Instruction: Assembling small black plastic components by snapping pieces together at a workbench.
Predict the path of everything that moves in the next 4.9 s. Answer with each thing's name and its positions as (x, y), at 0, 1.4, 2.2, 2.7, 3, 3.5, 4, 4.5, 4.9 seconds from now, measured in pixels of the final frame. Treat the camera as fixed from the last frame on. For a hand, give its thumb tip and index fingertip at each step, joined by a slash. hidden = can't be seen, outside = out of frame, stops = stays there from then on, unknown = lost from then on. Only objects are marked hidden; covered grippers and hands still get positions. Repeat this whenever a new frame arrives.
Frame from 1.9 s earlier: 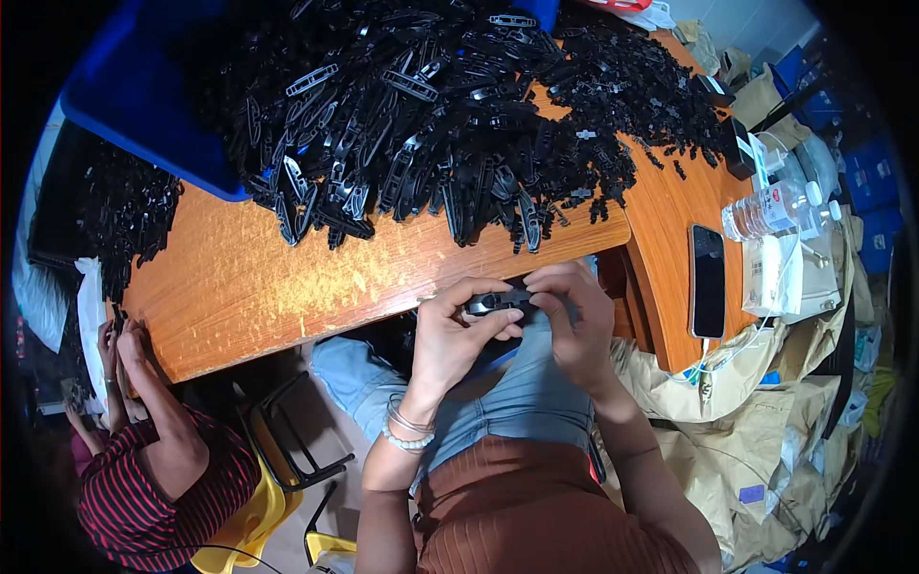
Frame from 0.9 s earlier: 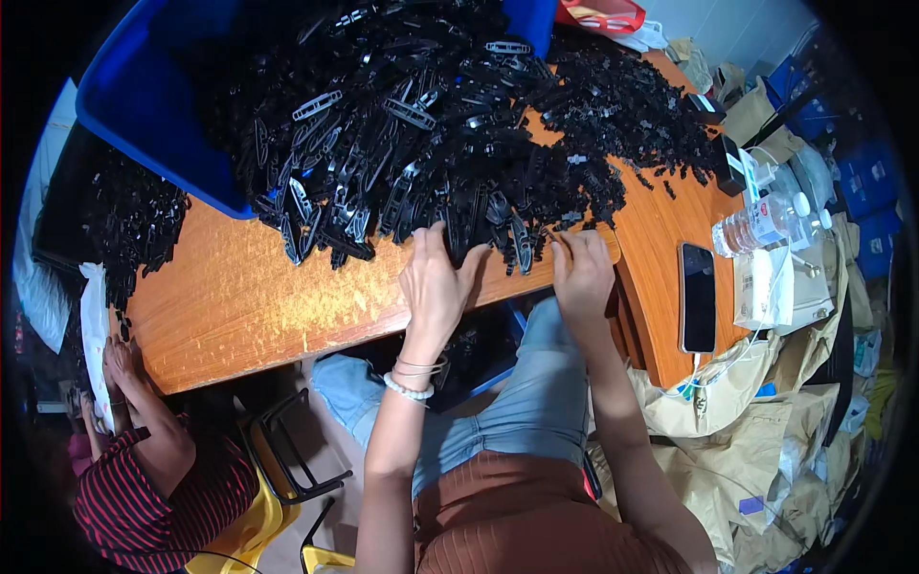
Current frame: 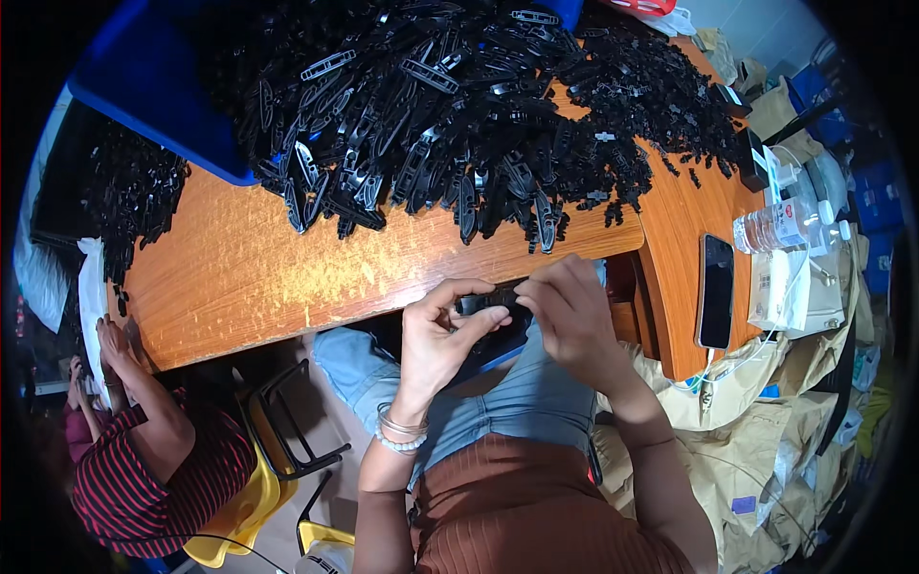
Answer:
black oblong plastic shell: (546, 222) (510, 224) (504, 290) (489, 305) (477, 314) hidden hidden hidden hidden
small black plastic insert: hidden (569, 237) (524, 285) hidden hidden hidden hidden hidden hidden
black oblong plastic shell: hidden hidden hidden hidden hidden hidden (473, 219) (445, 263) (480, 297)
small black plastic insert: hidden hidden hidden hidden hidden hidden (517, 233) (524, 236) (503, 289)
left hand: (496, 313)/(491, 288) (509, 237)/(497, 224) (509, 300)/(509, 278) (490, 316)/(489, 299) (482, 323)/(474, 310) (455, 311)/(452, 297) (486, 219)/(465, 209) (444, 268)/(436, 255) (491, 309)/(487, 284)
right hand: (527, 299)/(529, 290) (577, 247)/(583, 242) (540, 292)/(534, 280) (513, 315)/(505, 294) (497, 321)/(486, 298) (531, 292)/(519, 284) (532, 236)/(531, 226) (538, 242)/(533, 230) (523, 294)/(518, 286)

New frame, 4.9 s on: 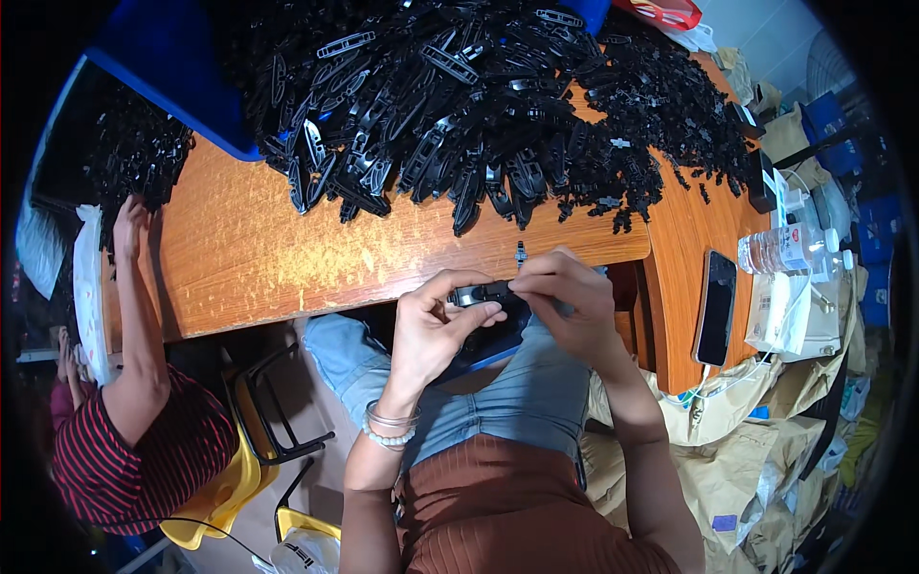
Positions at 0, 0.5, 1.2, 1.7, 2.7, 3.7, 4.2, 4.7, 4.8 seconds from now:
black oblong plastic shell: (481, 294) (475, 316) hidden hidden hidden hidden hidden hidden hidden
black oblong plastic shell: (467, 204) (467, 204) (461, 240) (475, 302) hidden hidden hidden hidden hidden
small black plastic insert: (521, 255) (521, 255) (522, 257) (500, 294) hidden hidden hidden hidden hidden
black oblong plastic shell: hidden hidden hidden hidden hidden (489, 289) (487, 307) (479, 316) (479, 316)
left hand: (491, 307)/(489, 281) (477, 326)/(481, 308) (465, 251)/(452, 235) (480, 313)/(474, 288) (518, 164)/(518, 141) (490, 308)/(487, 275) (489, 319)/(491, 291) (488, 329)/(488, 300) (486, 328)/(486, 304)
right hand: (526, 294)/(522, 286) (499, 323)/(491, 300) (529, 256)/(522, 241) (512, 297)/(507, 284) (559, 213)/(575, 200) (524, 297)/(517, 282) (530, 302)/(526, 290) (514, 313)/(511, 300) (516, 312)/(513, 298)

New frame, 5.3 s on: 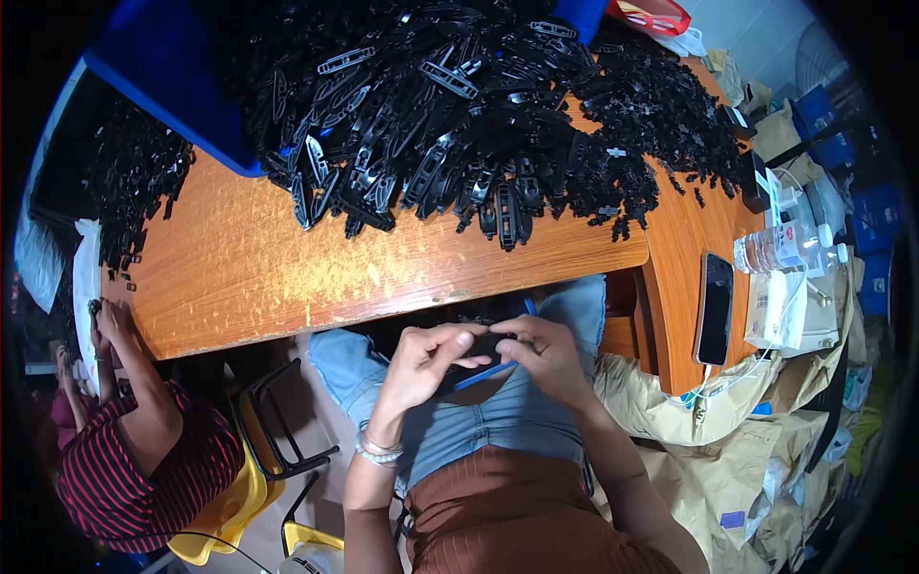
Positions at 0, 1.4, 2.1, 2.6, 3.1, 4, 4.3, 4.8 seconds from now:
black oblong plastic shell: (507, 217) (492, 304) (477, 320) hidden hidden hidden hidden hidden
black oblong plastic shell: hidden (476, 231) (476, 231) (483, 234) (476, 284) hidden hidden hidden
black oblong plastic shell: hidden (519, 212) (519, 212) (519, 212) (519, 212) (519, 212) (522, 215) (492, 262)
small black plastic insert: hidden hidden hidden hidden hidden (543, 227) (543, 225) (516, 255)
left hand: (466, 338)/(474, 327) (500, 321)/(487, 292) (472, 312)/(475, 307) (478, 251)/(459, 242) (504, 306)/(469, 246) (482, 307)/(485, 297) (529, 233)/(517, 212) (488, 288)/(481, 268)
right hand: (500, 349)/(493, 333) (519, 296)/(516, 288) (495, 326)/(484, 308) (557, 228)/(558, 220) (542, 264)/(535, 258) (518, 323)/(510, 310) (549, 247)/(546, 235) (527, 266)/(528, 259)

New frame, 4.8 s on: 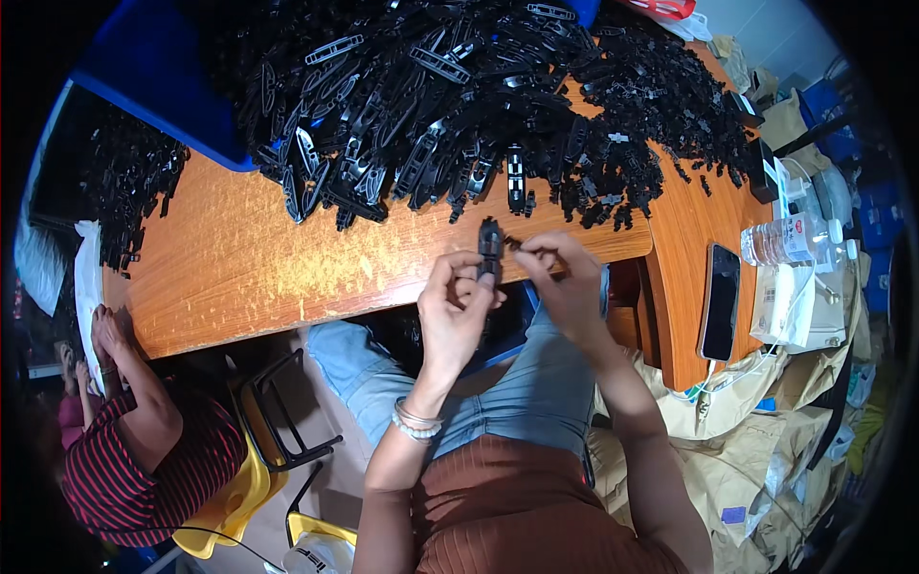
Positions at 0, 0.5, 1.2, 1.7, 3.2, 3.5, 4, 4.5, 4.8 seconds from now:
black oblong plastic shell: (490, 251) (486, 301) hidden hidden hidden hidden hidden hidden hidden
small black plastic insert: (514, 244) (505, 293) hidden hidden hidden hidden hidden hidden hidden
black oblong plastic shell: (515, 178) (515, 178) (515, 178) (485, 225) (478, 299) (484, 312) hidden hidden hidden
black oblong plastic shell: hidden hidden hidden (513, 162) (513, 162) (513, 162) (510, 152) (463, 262) (467, 315)
small black plastic insert: hidden hidden hidden hidden hidden hidden hidden (498, 262) (486, 300)
left hand: (485, 278)/(478, 258) (499, 312)/(492, 287) (488, 254)/(487, 250) (485, 231)/(467, 227) (483, 308)/(477, 286) (467, 311)/(474, 299) (514, 169)/(492, 162) (442, 272)/(452, 256) (471, 321)/(458, 279)
right hand: (526, 255)/(527, 248) (520, 302)/(512, 287) (521, 312)/(510, 303) (526, 195)/(531, 194) (511, 310)/(504, 288) (505, 316)/(498, 291) (518, 216)/(521, 198) (521, 266)/(516, 253) (507, 304)/(497, 287)

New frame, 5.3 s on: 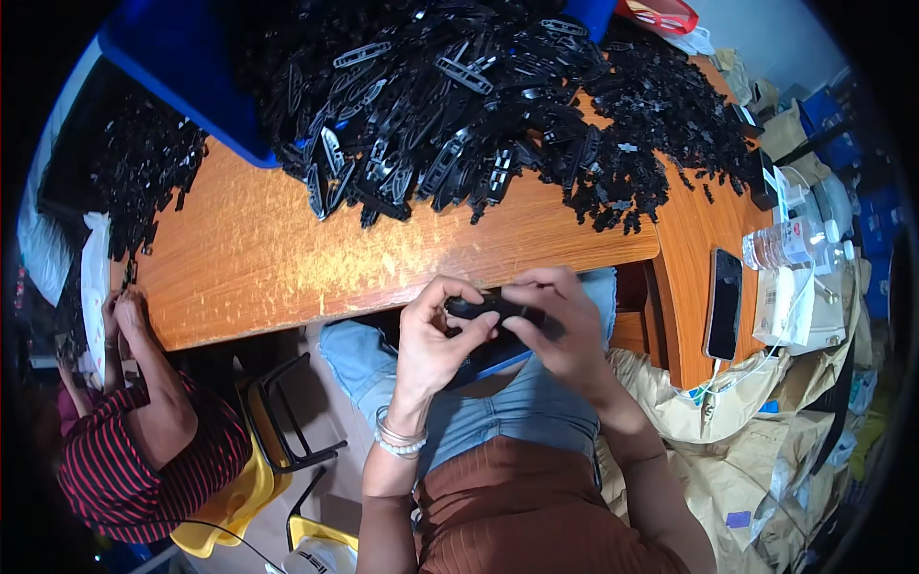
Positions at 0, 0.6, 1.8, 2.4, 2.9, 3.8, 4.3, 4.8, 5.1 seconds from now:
black oblong plastic shell: hidden hidden hidden (475, 161) (478, 313) (478, 340) hidden hidden hidden
small black plastic insert: hidden hidden hidden (500, 264) (499, 307) hidden hidden hidden hidden
black oblong plastic shell: hidden hidden (405, 275) (405, 275) (405, 275) (405, 275) (410, 270) (452, 304) (465, 320)
small black plastic insert: hidden hidden hidden hidden hidden hidden (553, 233) (510, 272) (488, 310)
left hand: (490, 318)/(477, 299) (502, 258)/(505, 244) (531, 191)/(539, 171) (471, 176)/(453, 148) (487, 326)/(482, 302) (477, 346)/(479, 328) (412, 284)/(393, 260) (473, 321)/(445, 276) (482, 330)/(478, 305)
right hand: (515, 320)/(509, 296) (620, 232)/(623, 211) (624, 161)/(630, 147) (518, 272)/(517, 263) (518, 310)/(517, 301) (498, 348)/(493, 326) (554, 236)/(562, 224) (526, 284)/(524, 268) (507, 318)/(496, 307)

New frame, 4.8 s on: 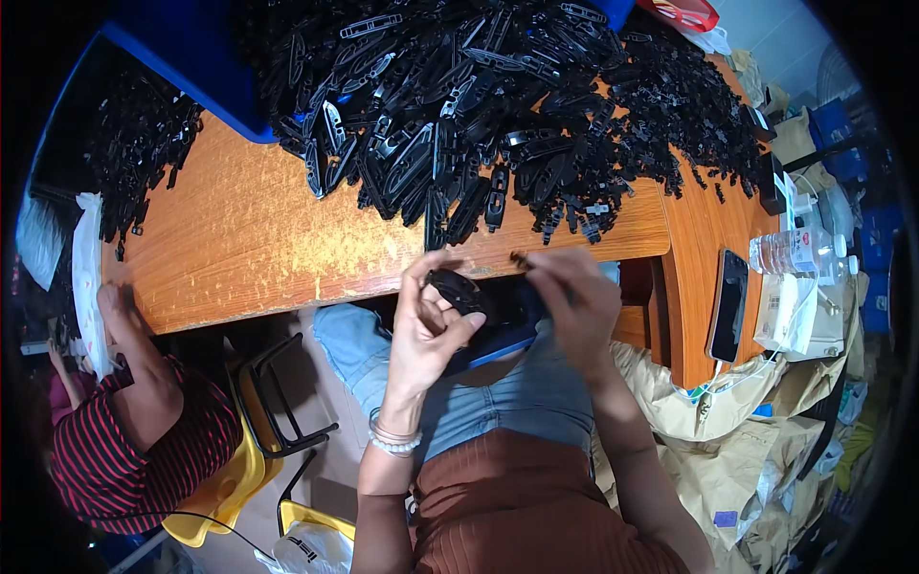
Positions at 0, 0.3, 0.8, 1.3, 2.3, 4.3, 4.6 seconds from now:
black oblong plastic shell: (459, 293) (473, 310) (481, 314) hidden hidden hidden hidden
small black plastic insert: (521, 261) (497, 301) hidden hidden hidden hidden hidden
black oblong plastic shell: (468, 210) (468, 210) (468, 210) (468, 210) (482, 254) hidden hidden
black oblong plastic shell: (435, 224) (435, 224) (435, 224) (435, 224) (435, 224) (439, 224) (429, 244)
small black plastic insert: hidden hidden hidden hidden (468, 220) (464, 218) (486, 230)
left hand: (480, 311)/(453, 262) (489, 321)/(486, 295) (493, 323)/(494, 299) (475, 322)/(478, 309) (458, 271)/(469, 245) (444, 252)/(421, 233) (417, 256)/(418, 245)
right hand: (537, 274)/(537, 258) (516, 309)/(507, 299) (516, 311)/(511, 300) (511, 332)/(505, 314) (552, 257)/(542, 243) (474, 243)/(470, 233) (487, 237)/(477, 213)

